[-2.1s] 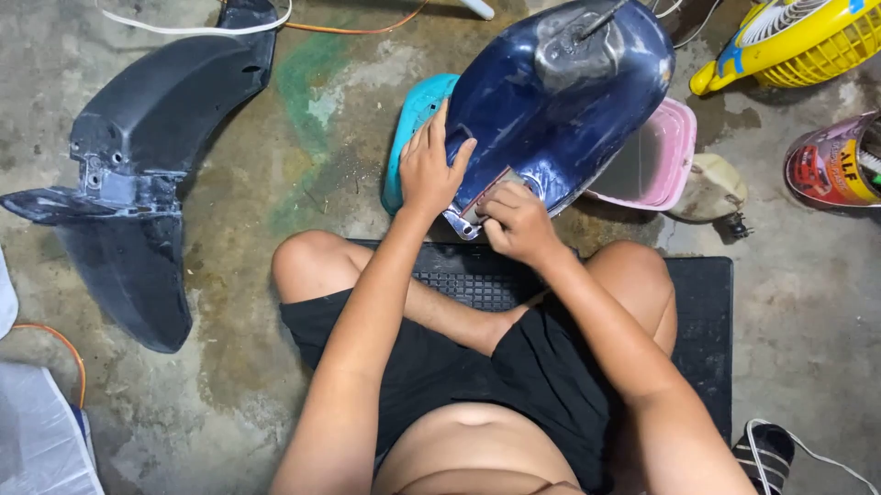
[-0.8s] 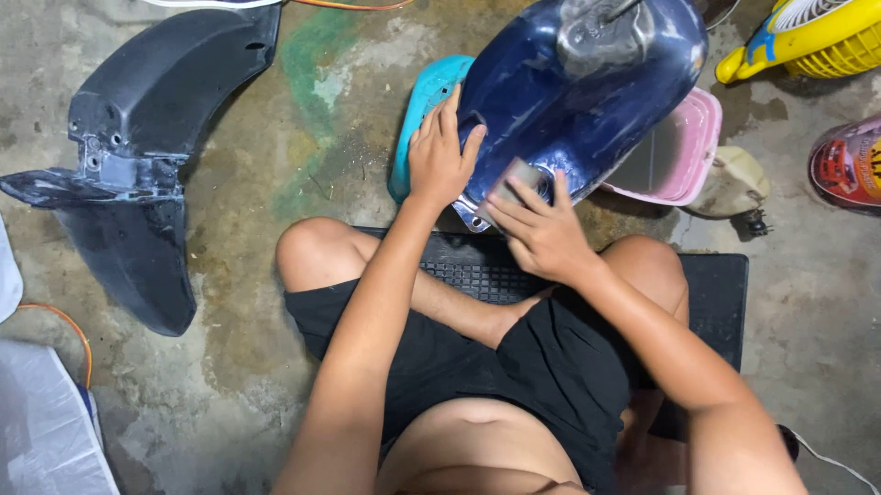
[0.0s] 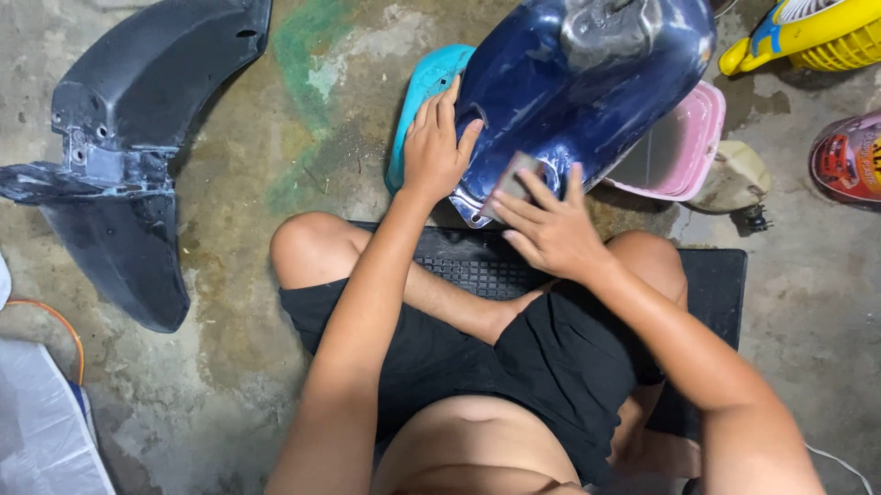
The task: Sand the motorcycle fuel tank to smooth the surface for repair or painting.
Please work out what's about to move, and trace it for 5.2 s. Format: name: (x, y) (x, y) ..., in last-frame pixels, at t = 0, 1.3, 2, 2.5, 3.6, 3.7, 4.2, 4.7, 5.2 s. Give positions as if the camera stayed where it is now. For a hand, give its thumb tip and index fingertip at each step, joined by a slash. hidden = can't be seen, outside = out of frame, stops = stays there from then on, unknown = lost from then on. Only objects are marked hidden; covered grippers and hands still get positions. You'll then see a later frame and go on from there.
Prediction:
red-edged sanding block: (511, 183) (496, 181) (497, 188) (494, 182) (476, 164) (495, 179) (523, 191) (527, 189) (514, 184)
right hand: (505, 233)/(493, 201) (481, 227)/(469, 195) (487, 227)/(479, 199) (477, 221)/(469, 194) (468, 208)/(458, 182) (487, 221)/(475, 191) (513, 236)/(503, 209) (522, 233)/(506, 205) (515, 228)/(501, 202)

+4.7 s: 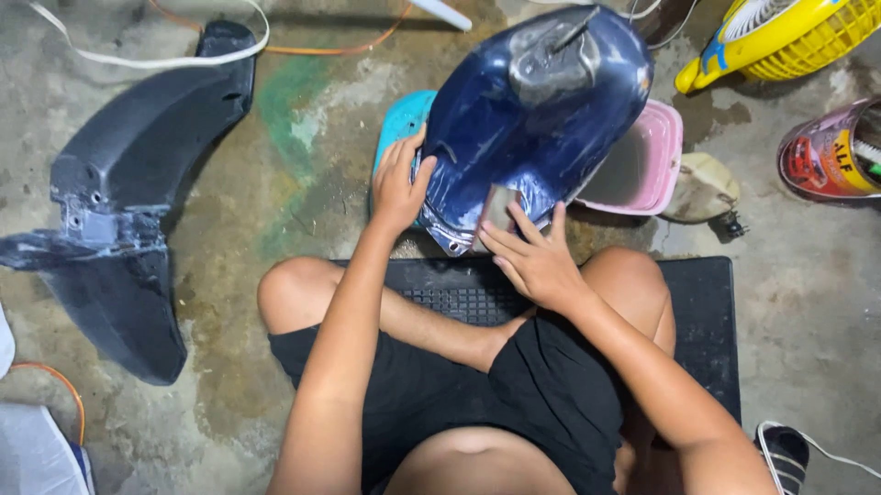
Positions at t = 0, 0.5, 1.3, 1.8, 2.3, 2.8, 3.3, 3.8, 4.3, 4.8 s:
red-edged sanding block: (497, 216) (485, 212) (483, 214) (475, 207) (513, 219) (448, 222) (463, 225) (451, 223) (439, 215) (437, 218)
left hand: (433, 158)/(427, 132) (432, 158)/(426, 133) (435, 163)/(429, 137) (433, 162)/(427, 132) (432, 161)/(426, 132) (429, 161)/(425, 131) (431, 165)/(426, 135) (437, 177)/(430, 149) stops
right hand: (497, 257)/(480, 232) (491, 253)/(475, 229) (484, 256)/(472, 232) (480, 249)/(466, 224) (519, 248)/(514, 237) (476, 246)/(453, 231) (485, 266)/(470, 239) (476, 268)/(464, 239) (456, 264)/(448, 230) (459, 260)/(448, 231)

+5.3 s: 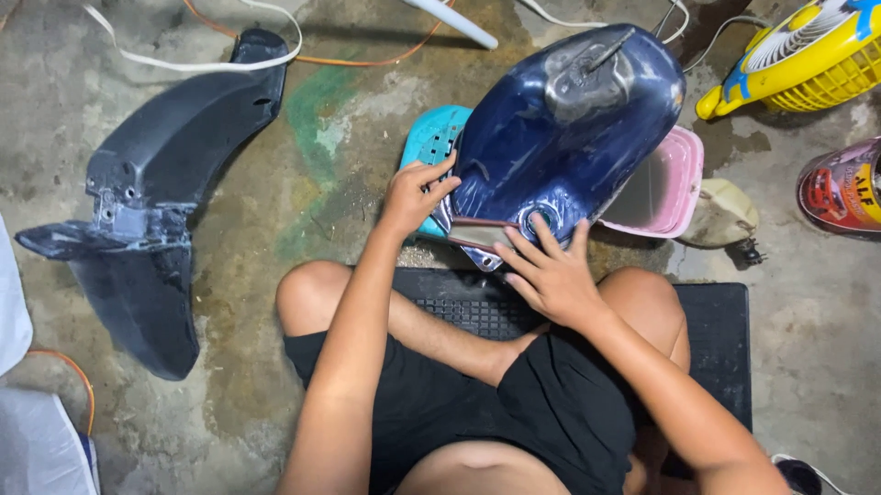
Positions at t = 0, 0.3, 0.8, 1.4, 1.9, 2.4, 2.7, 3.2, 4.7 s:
right hand: (507, 275)/(495, 247) (491, 271)/(482, 243) (514, 274)/(502, 246) (502, 269)/(491, 244) (493, 269)/(481, 243) (499, 267)/(487, 244) (503, 271)/(494, 245) (491, 267)/(482, 244) (508, 276)/(507, 250)

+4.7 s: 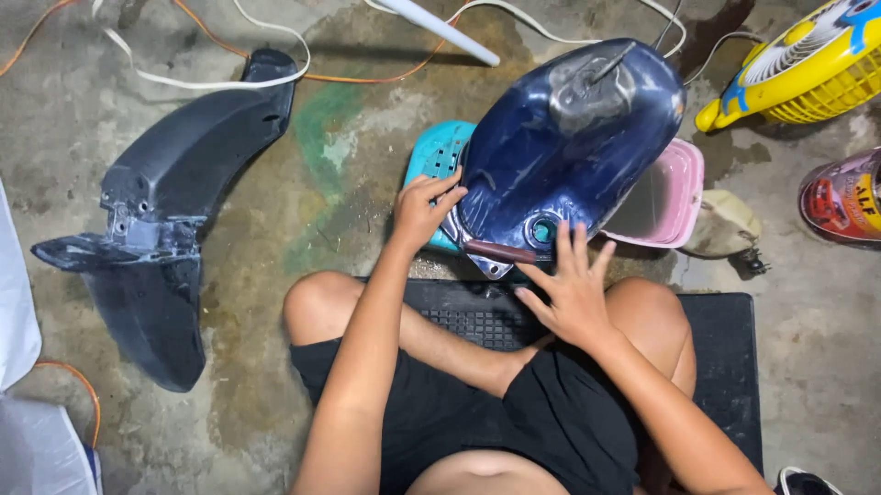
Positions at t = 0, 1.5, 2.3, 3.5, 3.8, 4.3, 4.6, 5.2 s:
red-edged sanding block: (500, 253) (461, 236) (458, 237) (477, 246) stops
right hand: (518, 290)/(516, 264) (470, 282)/(474, 249) (471, 282)/(474, 251) (490, 287)/(491, 259) (496, 287)/(493, 262) (500, 290)/(499, 259) (489, 284)/(486, 254) (491, 283)/(492, 257)

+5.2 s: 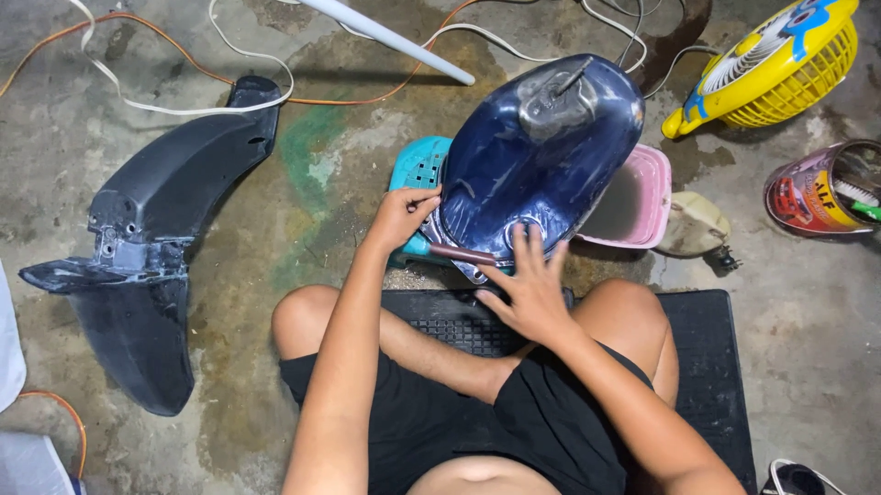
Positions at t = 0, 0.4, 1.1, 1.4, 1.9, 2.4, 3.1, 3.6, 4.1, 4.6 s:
red-edged sanding block: (463, 254) (473, 260) (448, 240) (467, 256) (458, 249) (451, 246) (468, 255) (471, 255) (467, 253) (453, 246)
right hand: (479, 292)/(479, 267) (494, 295)/(491, 270) (463, 281)/(459, 253) (483, 291)/(483, 269) (476, 289)/(476, 267) (468, 289)/(466, 260) (488, 293)/(487, 268) (491, 291)/(490, 269) (485, 290)/(485, 269) (469, 287)/(471, 266)

